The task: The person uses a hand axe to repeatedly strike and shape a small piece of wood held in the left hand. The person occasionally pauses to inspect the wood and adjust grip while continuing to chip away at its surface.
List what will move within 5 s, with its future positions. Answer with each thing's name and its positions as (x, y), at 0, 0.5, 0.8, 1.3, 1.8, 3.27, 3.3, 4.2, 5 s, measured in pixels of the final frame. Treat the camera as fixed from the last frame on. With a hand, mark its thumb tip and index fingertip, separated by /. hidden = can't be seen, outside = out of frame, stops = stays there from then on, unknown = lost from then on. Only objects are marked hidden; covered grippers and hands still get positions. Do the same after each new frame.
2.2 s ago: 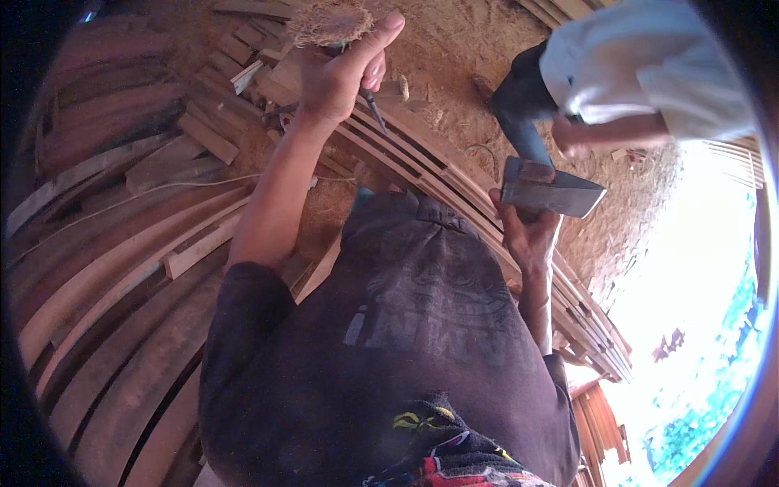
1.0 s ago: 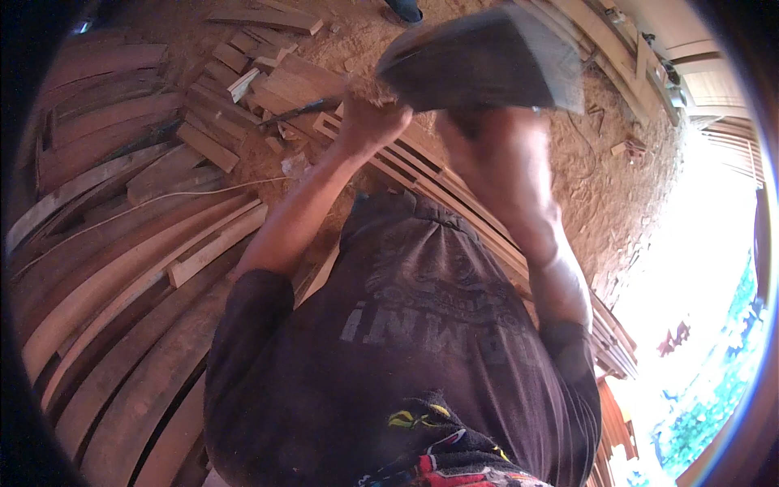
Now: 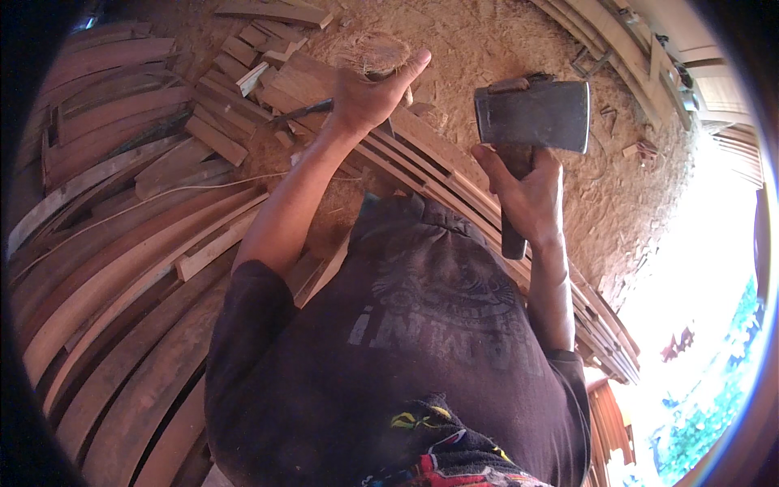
hand axe with dark steel head: (526, 124) (437, 66) (509, 80) (525, 143) (540, 144) (413, 54) (414, 53) (492, 65) (473, 11)
chisel with frayed wooden handle: (374, 63) (366, 111) (354, 90) (346, 81) (351, 71) (347, 86) (347, 86) (347, 60) (354, 61)
left hand: (428, 56)/(409, 77) (407, 102)/(408, 66) (398, 78)/(395, 90) (389, 59)/(374, 84) (393, 57)/(379, 72) (407, 75)/(400, 68) (407, 81)/(401, 71) (392, 54)/(381, 64) (397, 57)/(392, 50)
right hand: (477, 148)/(497, 151) (438, 121)/(455, 108) (437, 113)/(460, 79) (485, 154)/(496, 154) (502, 156)/(509, 162) (429, 103)/(448, 91) (419, 112)/(435, 98) (446, 107)/(471, 99) (406, 71)/(431, 45)

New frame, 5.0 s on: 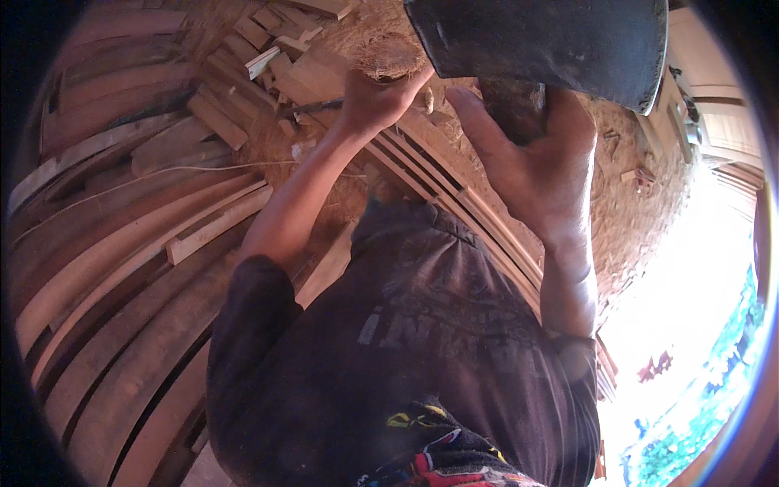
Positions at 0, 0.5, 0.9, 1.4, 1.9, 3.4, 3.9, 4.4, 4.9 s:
hand axe with dark steel head: (536, 49) (549, 56) (450, 58) (474, 104) (536, 139) (531, 164) (536, 168) (532, 166) (529, 169)
chisel with frayed wooden handle: (386, 65) (391, 62) (369, 87) (373, 116) (385, 86) (376, 81) (372, 73) (370, 67) (378, 73)
left hand: (430, 67)/(426, 59) (434, 64)/(427, 61) (430, 81)/(431, 60) (424, 90)/(415, 83) (433, 78)/(420, 99) (425, 66)/(407, 100) (419, 58)/(393, 80) (423, 57)/(404, 76) (430, 66)/(412, 86)
right hand: (460, 96)/(485, 71) (482, 96)/(505, 77) (443, 119)/(470, 109) (469, 157)/(479, 141) (486, 162)/(498, 162) (488, 186)/(502, 185) (489, 184)/(498, 186) (485, 189)/(502, 184) (482, 195)/(496, 197)

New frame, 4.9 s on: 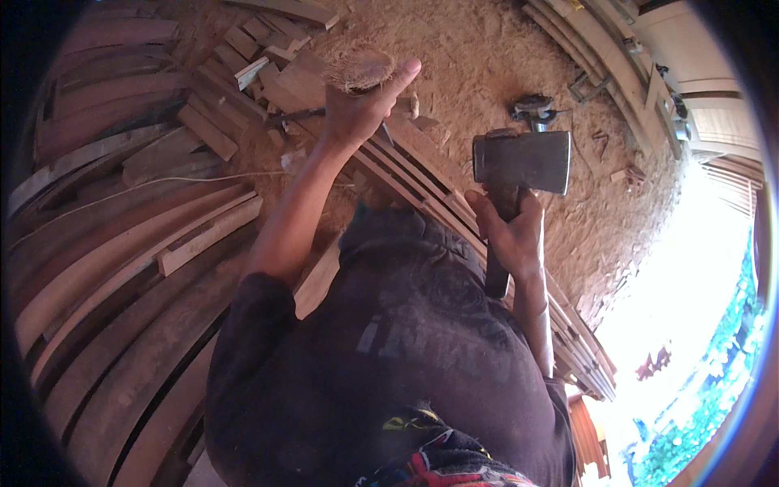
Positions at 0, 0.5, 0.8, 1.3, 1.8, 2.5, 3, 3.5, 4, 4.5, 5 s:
hand axe with dark steel head: (516, 169) (575, 102) (472, 89) (535, 148) (554, 183) (581, 234) (588, 224) (551, 231) (526, 213) (526, 231) (509, 243)
chisel with frayed wooden handle: (363, 78) (372, 85) (374, 108) (384, 98) (408, 119) (528, 236) (525, 223) (478, 216) (459, 198) (428, 142) (434, 141)
left hand: (413, 69)/(396, 90) (421, 81)/(407, 92) (413, 111)/(407, 103) (437, 97)/(419, 113) (468, 123)/(455, 120) (524, 250)/(530, 223) (522, 232)/(524, 204) (497, 214)/(493, 198) (482, 195)/(474, 187) (473, 138)/(448, 158) (481, 144)/(451, 161)
right hand: (470, 197)/(484, 200) (459, 132)/(479, 123) (451, 142)/(463, 131) (487, 179)/(506, 171) (501, 194)/(516, 196) (544, 245)/(547, 241) (549, 230)/(553, 231) (531, 240)/(537, 217) (507, 236)/(514, 224) (499, 252)/(508, 249) (486, 265)/(497, 258)

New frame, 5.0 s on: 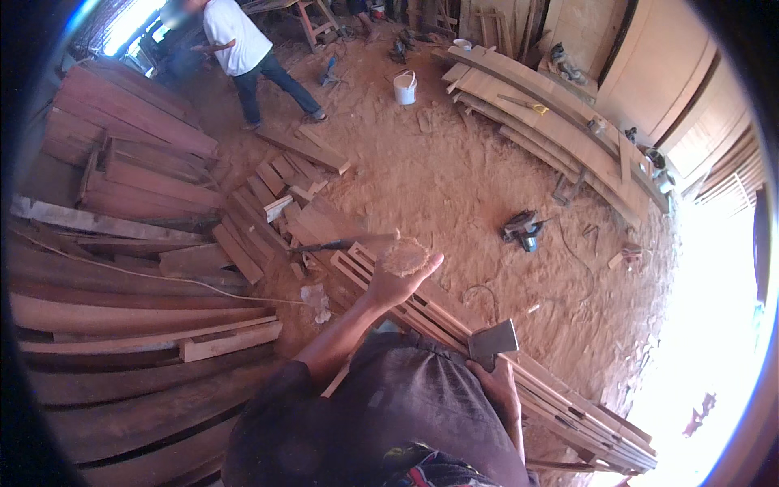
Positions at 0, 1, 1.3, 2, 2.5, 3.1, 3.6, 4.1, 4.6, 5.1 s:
hand axe with dark steel head: (492, 343) (494, 344) (495, 340) (535, 333) (518, 333) (521, 332) (512, 321) (528, 263) (444, 244) (416, 248)
chisel with frayed wooden handle: (403, 261) (388, 247) (375, 251) (373, 244) (363, 245) (384, 223) (392, 229) (403, 238) (381, 260) (374, 264)
left hand: (438, 257)/(417, 274) (424, 239)/(404, 263) (412, 241)/(396, 266) (414, 234)/(396, 257) (399, 234)/(383, 257) (422, 218)/(403, 238) (431, 228)/(410, 249) (439, 242)/(420, 253) (422, 264)/(425, 250) (419, 276)/(419, 253)
right hand: (471, 364)/(485, 359) (472, 362)/(487, 354) (472, 362)/(483, 358) (495, 332)/(500, 338) (481, 337)/(488, 347) (484, 334)/(490, 347) (475, 330)/(484, 338) (469, 276)/(484, 280) (430, 291)/(446, 286) (430, 279)/(442, 277)

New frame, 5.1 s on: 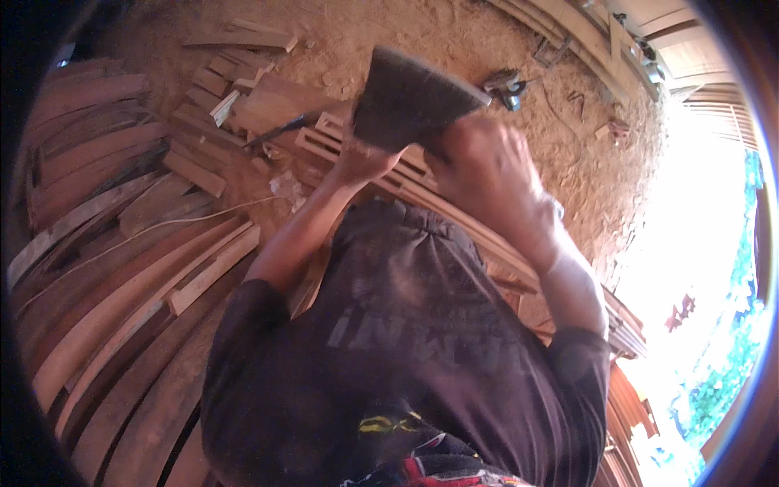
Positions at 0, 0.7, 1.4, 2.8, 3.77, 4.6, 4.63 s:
hand axe with dark steel head: (414, 103) (509, 120) (527, 142) (528, 146) (462, 146) (539, 145) (541, 147)
chisel with frayed wooden handle: (354, 134) (324, 85) (391, 104) (404, 110) (379, 148) (364, 102) (374, 103)
left hand: (415, 140)/(413, 111) (373, 71)/(348, 107) (435, 98)/(423, 114) (451, 107)/(436, 123) (438, 154)/(441, 131) (420, 95)/(396, 126) (428, 98)/(404, 128)
right hand: (438, 143)/(453, 140) (480, 157)/(491, 154) (500, 168)/(507, 165) (506, 179)/(512, 174) (471, 186)/(481, 180) (506, 180)/(516, 174) (508, 182)/(517, 176)

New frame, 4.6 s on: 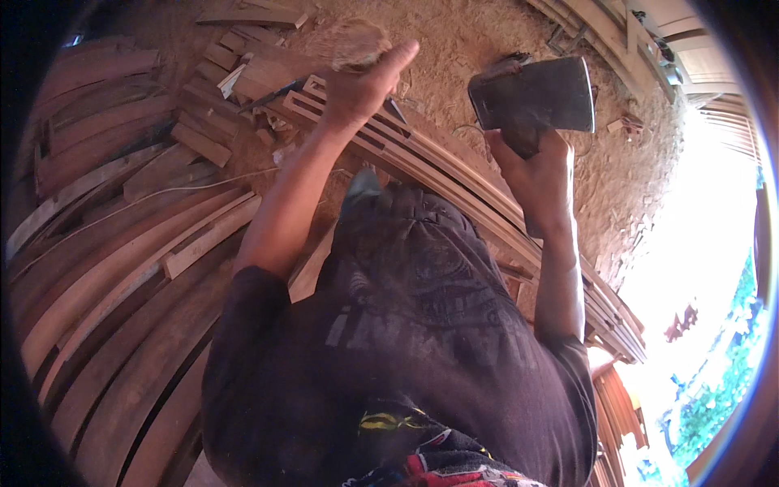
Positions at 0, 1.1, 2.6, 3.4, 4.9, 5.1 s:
hand axe with dark steel head: (529, 102) (436, 66) (510, 92) (395, 97) (589, 141) (553, 141)
chisel with frayed wooden handle: (352, 54) hidden (361, 58) (346, 94) (472, 119) (466, 119)
left hand: (407, 49)/(382, 78) (432, 92)/(427, 63) (402, 52)/(393, 63) (396, 98)/(391, 69) (476, 127)/(465, 101) (470, 122)/(457, 99)
right hand: (492, 135)/(504, 133) (450, 117)/(464, 110) (470, 122)/(491, 123) (404, 121)/(422, 112) (537, 144)/(545, 141) (508, 142)/(518, 129)

